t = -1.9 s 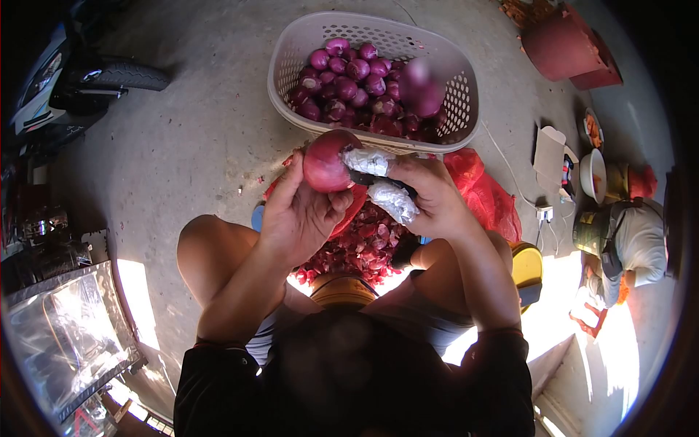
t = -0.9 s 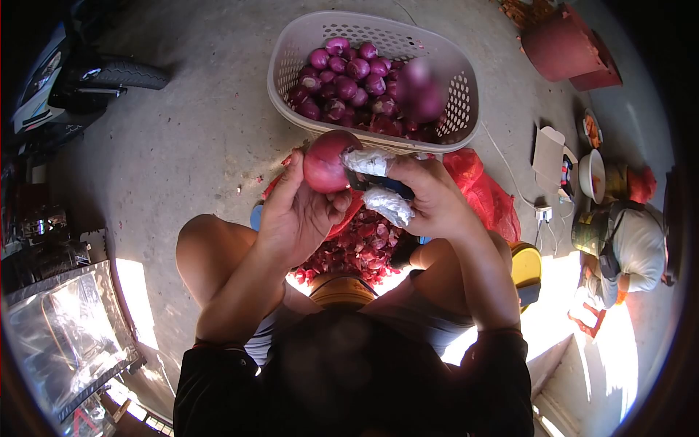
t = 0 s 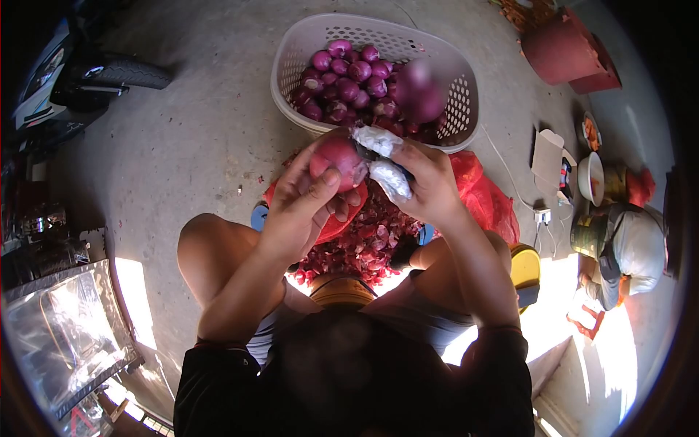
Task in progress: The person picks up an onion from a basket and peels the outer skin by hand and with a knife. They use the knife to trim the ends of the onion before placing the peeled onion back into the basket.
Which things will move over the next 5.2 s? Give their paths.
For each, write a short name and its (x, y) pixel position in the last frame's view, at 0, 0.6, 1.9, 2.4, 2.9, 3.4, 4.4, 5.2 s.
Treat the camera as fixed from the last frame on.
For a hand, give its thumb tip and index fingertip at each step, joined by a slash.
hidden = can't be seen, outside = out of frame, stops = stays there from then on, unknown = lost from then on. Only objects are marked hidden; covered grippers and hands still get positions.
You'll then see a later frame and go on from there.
red onion: (337, 161) (335, 161) (339, 168) (339, 168) (338, 165) (331, 165) (334, 183) (339, 171)
small dark-handled knife: (380, 161) (381, 175) (384, 170) (384, 174) (381, 164) (395, 161) (374, 176) (390, 143)
left hand: (328, 172)/(335, 133) (321, 164)/(341, 140) (317, 163)/(342, 148) (323, 164)/(342, 146) (320, 162)/(340, 145) (308, 158)/(335, 144) (320, 160)/(345, 153) (344, 182)/(343, 142)
right hand: (376, 177)/(372, 144) (390, 202)/(376, 164) (386, 196)/(377, 153) (387, 199)/(372, 157) (377, 183)/(370, 151) (397, 188)/(386, 146) (366, 201)/(358, 162) (388, 160)/(385, 123)

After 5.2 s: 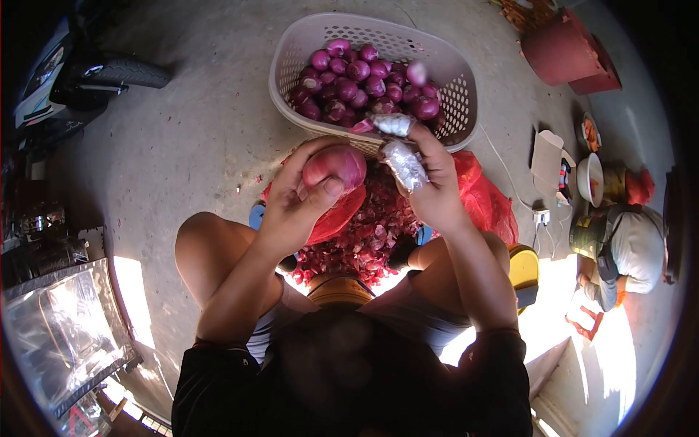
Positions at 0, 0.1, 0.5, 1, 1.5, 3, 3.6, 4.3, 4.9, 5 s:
red onion: (334, 170) (332, 168) (334, 177) (343, 184) (336, 181) (339, 168) (332, 163) (329, 162) (335, 164) (338, 166)
small dark-handled knife: (387, 143) (392, 144) (382, 178) (384, 167) (378, 178) (385, 162) (379, 174) (380, 170) (384, 164) (395, 158)
left hand: (339, 182)/(339, 142) (336, 180)/(339, 139) (338, 181)/(343, 150) (343, 185)/(352, 158) (339, 177)/(347, 152) (359, 199)/(341, 132) (353, 191)/(327, 128) (346, 184)/(329, 133) (344, 184)/(334, 135) (344, 185)/(334, 136)
right hand: (384, 160)/(381, 123) (387, 166)/(384, 126) (385, 202)/(368, 155) (380, 194)/(370, 151) (382, 199)/(371, 164) (387, 181)/(378, 147) (379, 193)/(380, 141) (377, 193)/(380, 139) (373, 183)/(370, 146) (377, 173)/(375, 138)

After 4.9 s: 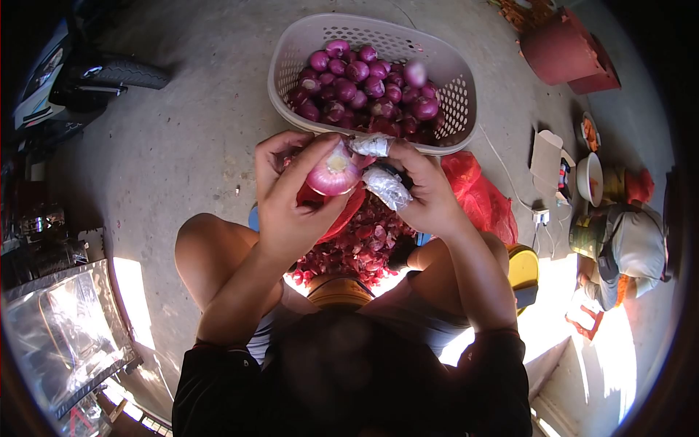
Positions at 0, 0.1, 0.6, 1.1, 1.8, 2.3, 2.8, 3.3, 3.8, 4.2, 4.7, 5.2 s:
red onion: (333, 167) (336, 168) (332, 167) (334, 168) (337, 174) (334, 169) (336, 173) (331, 166) (325, 162) (323, 161) (319, 158) (317, 159)
small dark-handled knife: (382, 166) (393, 160) (380, 169) (381, 164) (379, 167) (382, 169) (381, 169) (385, 152) (376, 174) (372, 165) (381, 151) (370, 172)
left hand: (342, 187)/(332, 138) (342, 188)/(332, 139) (342, 189)/(333, 139) (342, 190)/(335, 137) (345, 193)/(341, 141) (343, 192)/(336, 137) (344, 194)/(339, 141) (338, 189)/(328, 135) (342, 187)/(323, 131) (347, 185)/(320, 127) (343, 184)/(310, 128) (344, 184)/(312, 128)
right hand: (371, 186)/(368, 148) (375, 175)/(373, 140) (378, 189)/(372, 148) (377, 188)/(373, 147) (379, 192)/(369, 151) (383, 193)/(375, 148) (385, 193)/(372, 154) (382, 173)/(376, 136) (374, 191)/(373, 143) (363, 192)/(365, 152) (373, 178)/(379, 131) (363, 195)/(364, 157)

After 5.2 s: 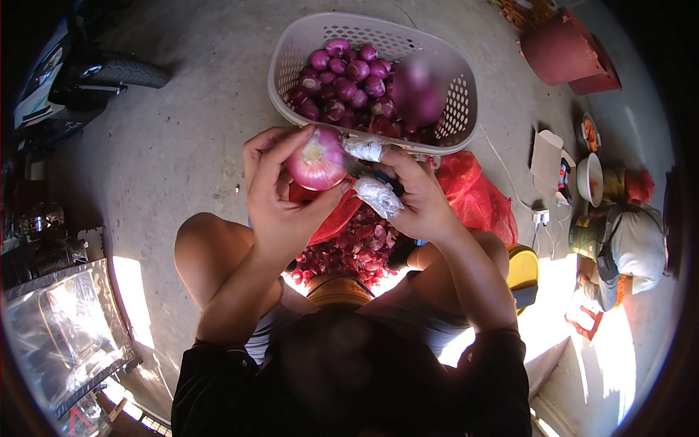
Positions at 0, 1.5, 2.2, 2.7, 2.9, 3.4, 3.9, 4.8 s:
red onion: (317, 160) (328, 157) (332, 163) stops
small dark-handled knife: (370, 173) (381, 173) (372, 171) (381, 154) (389, 146) (378, 168) (376, 171) (382, 160)
left hand: (344, 185)/(311, 128) (304, 154)/(315, 146) (325, 165)/(317, 152) (325, 172)/(318, 148) (329, 173)/(311, 138) (339, 182)/(315, 146) (339, 186)/(317, 149) (342, 187)/(315, 144)
right hand: (363, 196)/(364, 158) (377, 194)/(384, 142) (375, 194)/(368, 161) (373, 174)/(376, 134) (378, 185)/(381, 130) (371, 188)/(370, 149) (368, 192)/(369, 146) (377, 180)/(376, 130)

